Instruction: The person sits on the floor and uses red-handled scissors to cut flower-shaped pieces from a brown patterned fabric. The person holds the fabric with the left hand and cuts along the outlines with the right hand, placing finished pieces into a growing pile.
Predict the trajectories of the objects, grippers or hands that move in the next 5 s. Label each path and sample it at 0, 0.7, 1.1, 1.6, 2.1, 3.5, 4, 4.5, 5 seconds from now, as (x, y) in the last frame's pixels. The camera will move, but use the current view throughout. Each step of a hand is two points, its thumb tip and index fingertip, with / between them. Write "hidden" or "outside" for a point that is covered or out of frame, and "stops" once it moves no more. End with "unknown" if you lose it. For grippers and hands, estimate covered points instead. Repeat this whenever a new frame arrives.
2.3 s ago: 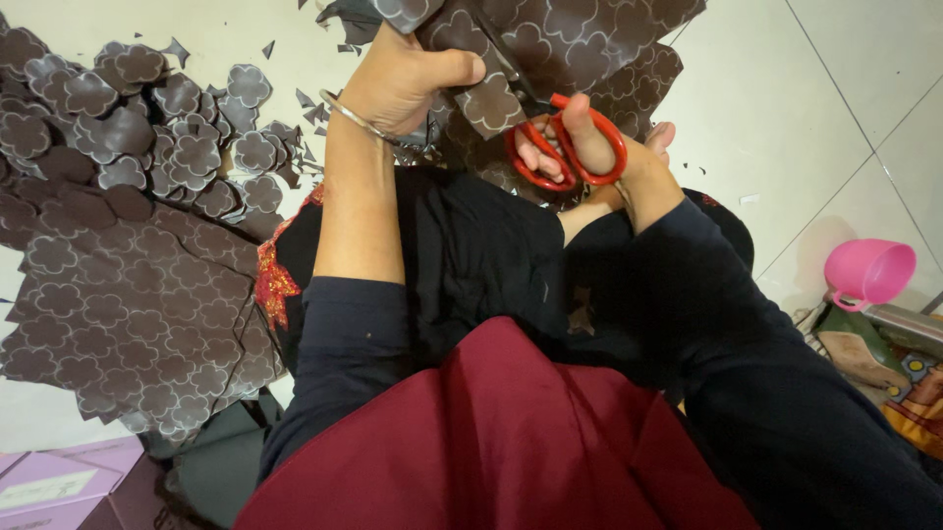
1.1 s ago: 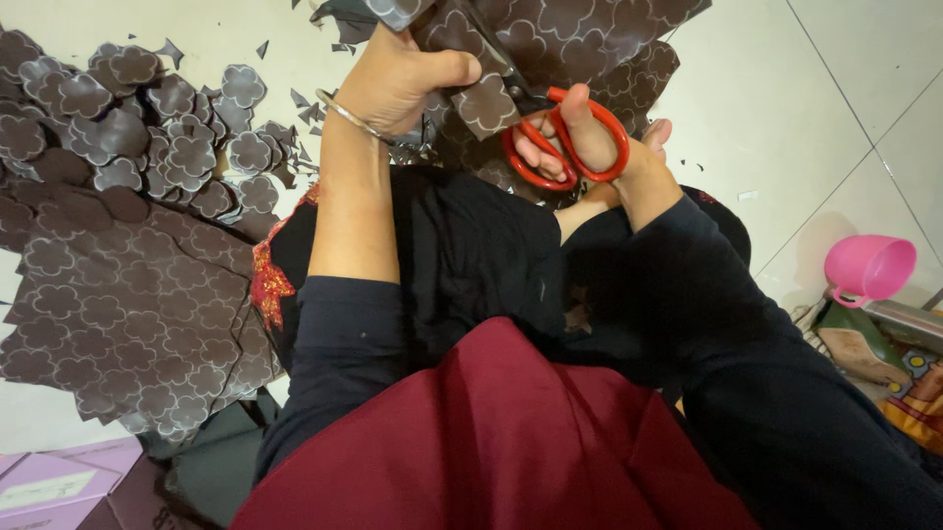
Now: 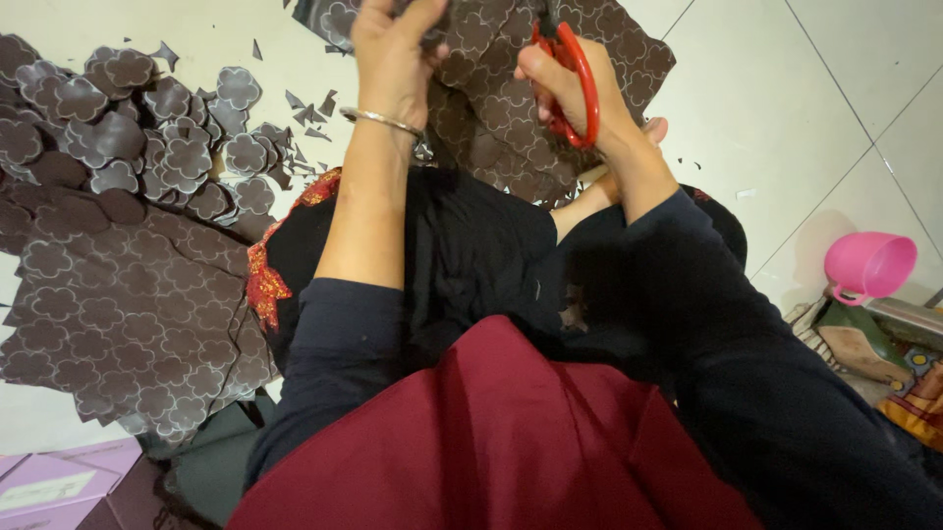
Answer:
red-handled scissors: (560, 56) (576, 50) (536, 75) (537, 70) (540, 70) (570, 66) (561, 75) stops
brown patterned fabric piece: (424, 21) (448, 28) (470, 34) (477, 44) (478, 43) (458, 27) stops
left hand: outside (458, 6)/(450, 2) (462, 7)/outside (476, 31)/(463, 34) (477, 33)/(481, 18) (448, 31)/(445, 19) (444, 32)/(445, 22) stops
right hand: (527, 52)/(525, 74) (548, 33)/(533, 49) (523, 61)/(499, 91) (533, 62)/(506, 88) (555, 65)/(521, 102) (585, 70)/(580, 110) (578, 79)/(539, 117) (574, 74)/(542, 115) (587, 74)/(568, 116)

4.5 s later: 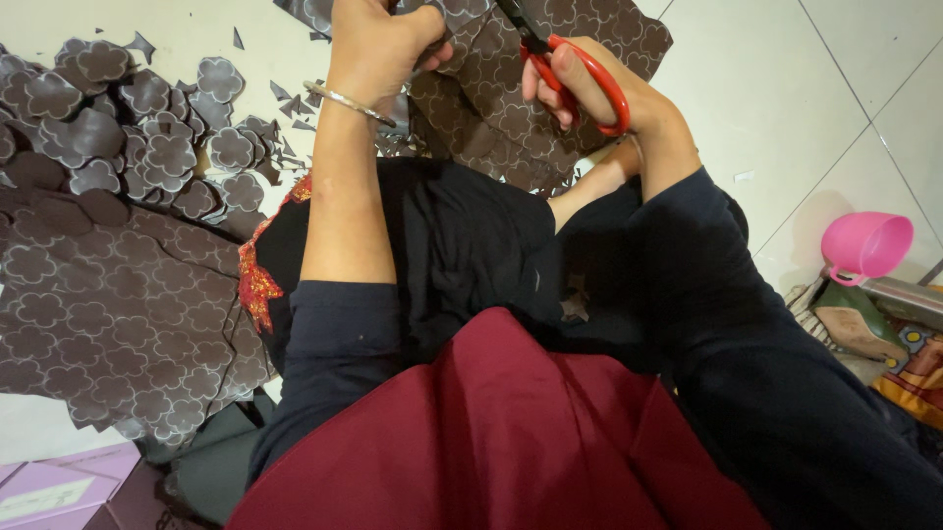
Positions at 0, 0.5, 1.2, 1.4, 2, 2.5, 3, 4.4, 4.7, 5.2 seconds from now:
red-handled scissors: (551, 56) (559, 56) (562, 56) (566, 57) (552, 56) (526, 71) (527, 71) stops
brown patterned fabric piece: (451, 18) (450, 15) (449, 12) (448, 13) (419, 19) (452, 22) (453, 25) (450, 29) stops
left hand: (437, 16)/(435, 10) (434, 17)/(430, 12) (427, 16)/(425, 8) (429, 16)/(426, 16) outside outside outside/(464, 6) outside outside (456, 3)/outside
right hand: (571, 58)/(538, 101) (584, 58)/(564, 102) (583, 59)/(577, 104) (584, 61)/(579, 105) (551, 57)/(518, 80) (533, 88)/(496, 92) (532, 84)/(507, 102) (554, 80)/(537, 111) (550, 84)/(541, 110) (540, 81)/(551, 115)

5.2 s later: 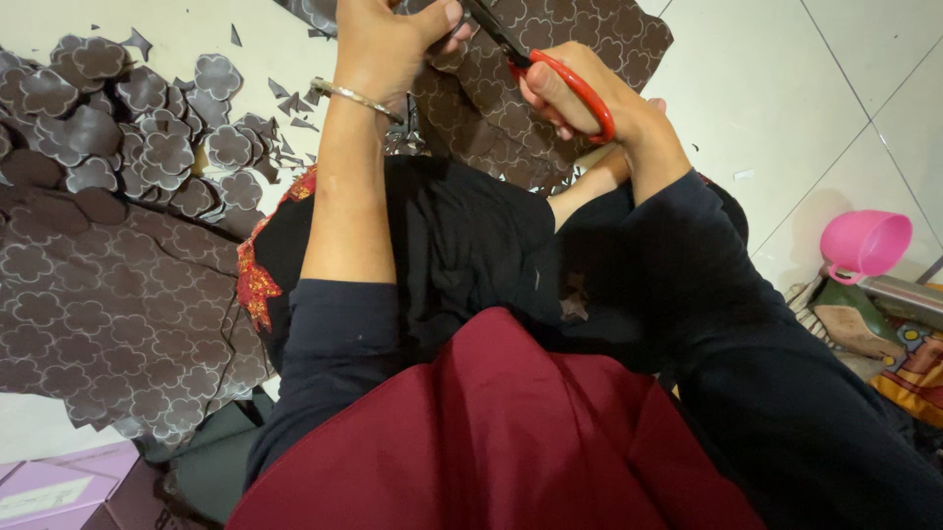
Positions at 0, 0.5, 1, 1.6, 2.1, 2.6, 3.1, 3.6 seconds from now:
red-handled scissors: (533, 65) (534, 68) (575, 42) (600, 31) (595, 33) (595, 27) (588, 32) (548, 48)
brown patterned fabric piece: (445, 24) (440, 23) (415, 45) (386, 70) (386, 70) (386, 70) (386, 70) hidden
brown fabric flower cutout: hidden hidden hidden hidden (522, 53) (525, 34) (488, 3) hidden
left hand: outside (447, 13)/(441, 6) (424, 56)/(409, 17) (514, 63)/(543, 18) (513, 28)/(519, 17) outside outside outside
right hand: (540, 79)/(551, 113) (538, 75)/(556, 117) (549, 20)/(553, 73) outside/(568, 42) outside/(556, 18) (545, 13)/(550, 19) outside/(533, 21) (550, 66)/(504, 53)

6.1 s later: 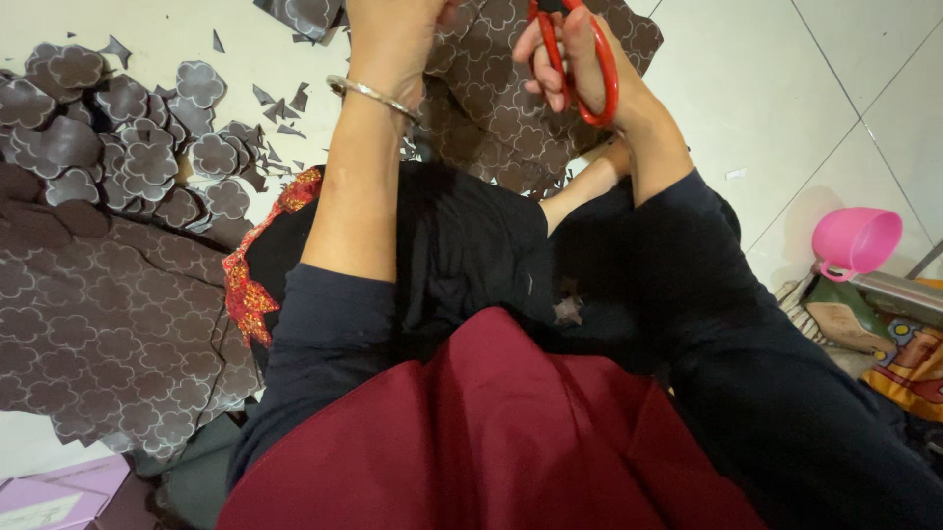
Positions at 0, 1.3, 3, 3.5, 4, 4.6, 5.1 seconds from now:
red-handled scissors: (569, 41) (551, 52) (570, 41) (573, 35) (538, 47) (529, 60) (532, 59)
right hand: (587, 27)/(525, 61) (577, 67)/(531, 91) outside/(533, 45) outside/(528, 48) (536, 37)/(498, 65) (531, 64)/(489, 72) (556, 60)/(503, 87)

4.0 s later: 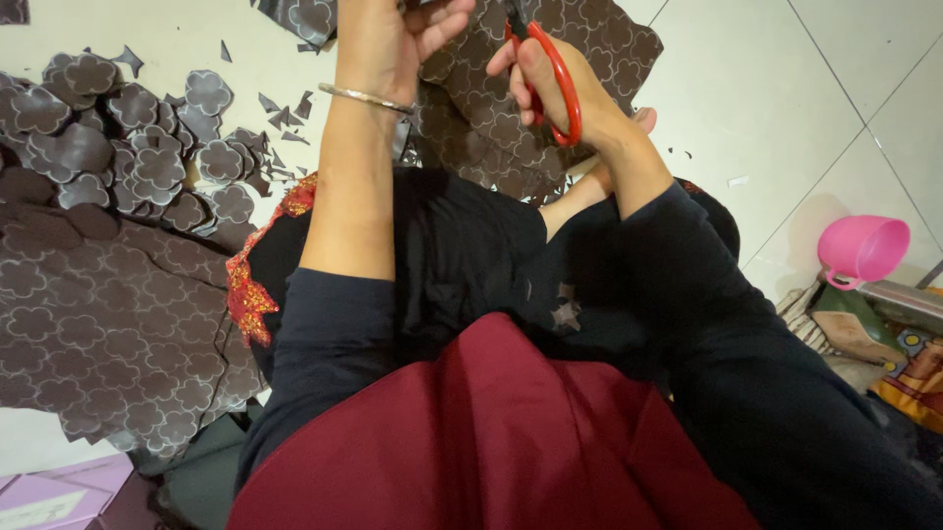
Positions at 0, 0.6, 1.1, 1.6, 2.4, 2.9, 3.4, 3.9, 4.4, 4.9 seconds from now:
red-handled scissors: (536, 56) (527, 68) (530, 67) (528, 65) (561, 58) (655, 255) outside outside (607, 463) (602, 478)
brown patterned fabric piece: (420, 6) hidden hidden hidden hidden (538, 284) outside outside (541, 479) (551, 441)
left hand: outside outside outside outside outside/(465, 10) (538, 309)/(530, 263) outside outside (556, 499)/(547, 452) (574, 451)/(553, 422)
right hand: (532, 46)/(497, 73) (527, 73)/(489, 80) (551, 69)/(503, 95) (555, 65)/(514, 105) (588, 38)/(516, 73) (605, 275)/(593, 251) outside outside (593, 529)/(552, 427) outside/(548, 444)

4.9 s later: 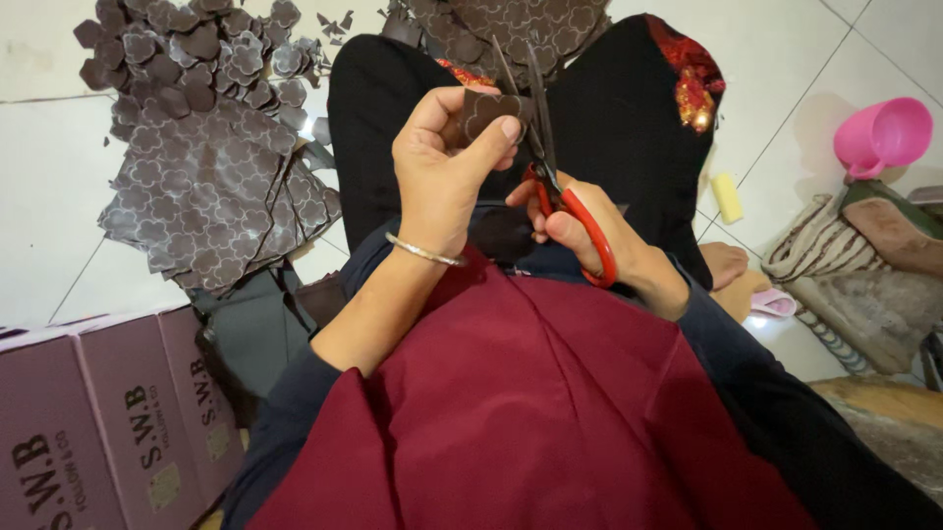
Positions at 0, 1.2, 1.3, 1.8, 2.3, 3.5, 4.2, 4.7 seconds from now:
red-handled scissors: (551, 188) (564, 178) (562, 178) (554, 181) (552, 190) (552, 204) (565, 197) (569, 194)
left hand: (510, 122)/(493, 100) (503, 126)/(503, 90) (498, 132)/(481, 78) (501, 140)/(489, 93) (505, 142)/(490, 99) (503, 144)/(479, 96) stops
right hand: (558, 218)/(516, 203) (582, 218)/(545, 209) (578, 218)/(535, 199) (578, 228)/(528, 205) (580, 238)/(520, 211) (594, 241)/(533, 223) (613, 239)/(567, 234) (612, 239)/(579, 233)

